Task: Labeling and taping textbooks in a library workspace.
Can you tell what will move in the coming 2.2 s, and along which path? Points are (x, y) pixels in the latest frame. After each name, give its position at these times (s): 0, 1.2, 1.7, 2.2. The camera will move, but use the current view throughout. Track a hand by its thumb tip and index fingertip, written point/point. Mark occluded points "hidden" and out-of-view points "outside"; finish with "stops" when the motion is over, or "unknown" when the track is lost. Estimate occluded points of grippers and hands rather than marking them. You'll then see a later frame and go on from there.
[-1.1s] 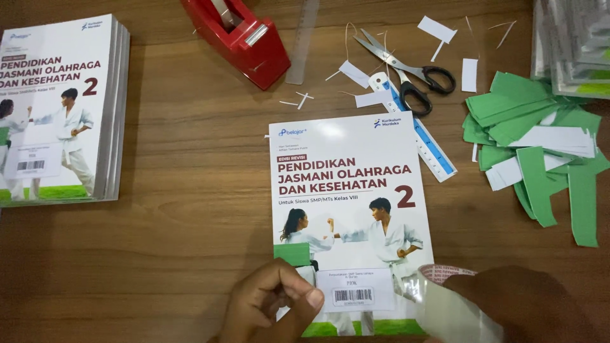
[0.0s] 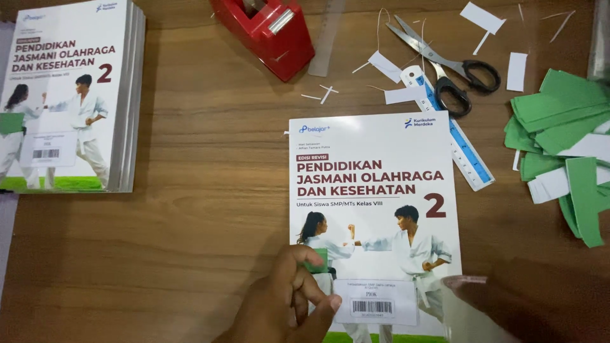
left hand: (336, 304)/(318, 262) (338, 299)/(328, 271) (337, 302)/(326, 277) (332, 301)/(326, 279)

